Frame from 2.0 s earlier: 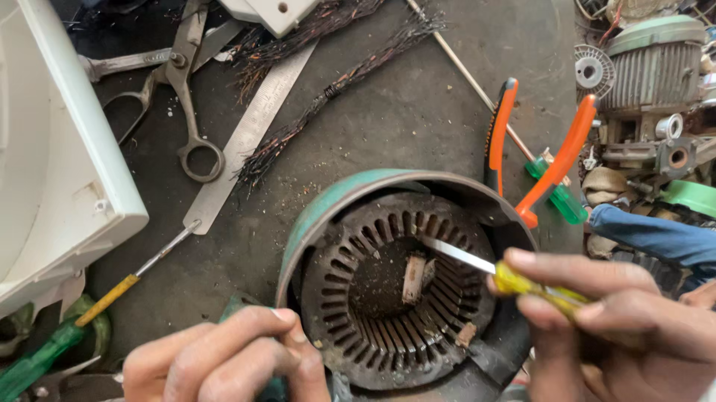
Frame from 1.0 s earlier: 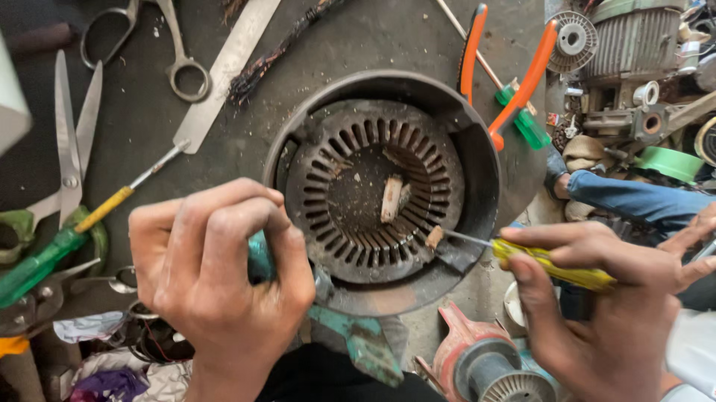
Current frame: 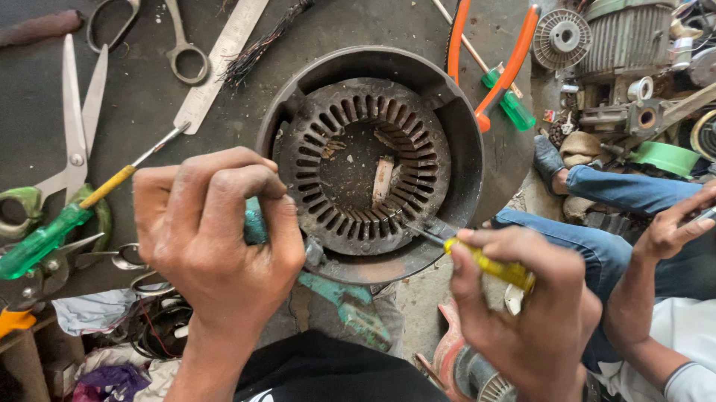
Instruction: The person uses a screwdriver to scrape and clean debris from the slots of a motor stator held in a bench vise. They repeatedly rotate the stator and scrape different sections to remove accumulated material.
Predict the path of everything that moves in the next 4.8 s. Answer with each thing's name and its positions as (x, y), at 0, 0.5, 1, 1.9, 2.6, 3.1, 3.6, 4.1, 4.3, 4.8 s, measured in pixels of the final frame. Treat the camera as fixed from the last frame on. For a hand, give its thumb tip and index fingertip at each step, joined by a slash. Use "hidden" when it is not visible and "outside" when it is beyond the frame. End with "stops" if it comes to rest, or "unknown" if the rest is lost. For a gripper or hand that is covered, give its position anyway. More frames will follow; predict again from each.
green motor housing with slotted stator: (369, 165) (367, 162) (377, 151) (373, 139) (351, 140) (337, 151) (331, 155) (381, 202) (400, 202) (388, 203)
yellow-handled screwdriver: (470, 256) (434, 289) (508, 234) (430, 220) (480, 253) (490, 262) (496, 268) (600, 282) (528, 243) (527, 185)
left hand: (269, 186)/(269, 195) (258, 191)/(266, 199) (251, 198)/(259, 202) (284, 197)/(281, 195) (320, 198)/(314, 203) (313, 220)/(315, 199) (316, 209)/(307, 187) (302, 210)/(294, 202) (398, 362)/(363, 337) (419, 236)/(366, 209)
right hand: (454, 252)/(506, 243) (413, 285)/(461, 294) (495, 224)/(568, 215) (414, 227)/(438, 201) (484, 268)/(496, 227) (523, 278)/(516, 261) (518, 270)/(524, 256) (604, 288)/(639, 270) (485, 234)/(520, 198) (494, 159)/(530, 108)

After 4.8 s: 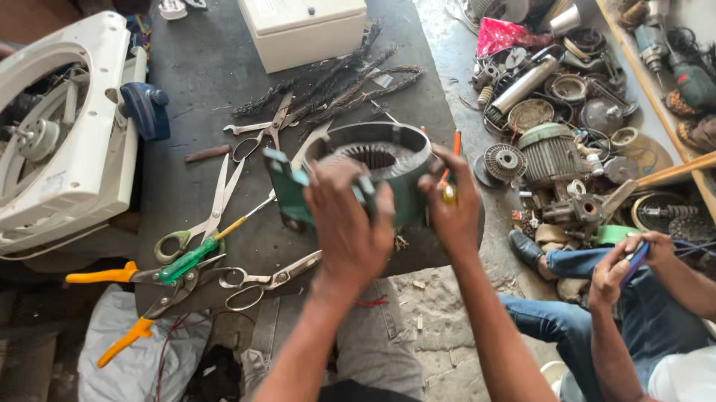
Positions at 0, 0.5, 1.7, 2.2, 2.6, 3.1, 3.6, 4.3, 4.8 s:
green motor housing with slotted stator: (367, 173) (351, 104) (384, 159) (385, 166) (384, 160) (377, 171) (381, 170) (316, 168) (314, 181)
yellow-handled screwdriver: (449, 193) (409, 133) (447, 185) (446, 187) (442, 179) (438, 176) (434, 210) (325, 273) (392, 238)
left hand: (384, 195)/(357, 172) (283, 89)/(277, 79) (307, 79)/(344, 94) (326, 49)/(346, 94) (345, 60)/(356, 87) (328, 82)/(329, 105) (381, 64)/(372, 86) (404, 113)/(389, 122) (419, 126)/(381, 129)
right hand: (427, 180)/(439, 155) (383, 134)/(401, 95) (425, 166)/(444, 168) (428, 159)/(444, 175) (427, 159)/(441, 176) (423, 162)/(441, 181) (423, 184)/(438, 211) (304, 258)/(316, 254) (376, 226)/(373, 224)

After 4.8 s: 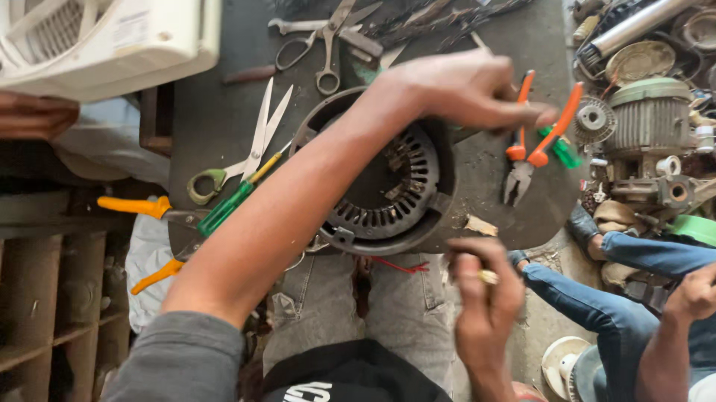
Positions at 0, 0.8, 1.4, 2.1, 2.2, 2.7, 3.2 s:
green motor housing with slotted stator: (378, 170) (386, 167) (382, 179) (406, 164) (403, 166) (399, 165) (395, 166)
yellow-handled screwdriver: (483, 276) (449, 267) (423, 280) (482, 326) (471, 315) (439, 284) (431, 280)
left hand: (534, 118)/(472, 108) (522, 52)/(501, 43) (371, 199)/(380, 192) (405, 197)/(410, 189) (399, 186)/(413, 171) (393, 233)/(406, 213) (386, 229)/(397, 214)
right hand: (465, 258)/(456, 248) (437, 267)/(462, 259) (411, 271)/(416, 254) (467, 317)/(478, 297) (461, 315)/(476, 294) (430, 282)/(443, 274) (420, 277)/(434, 270)

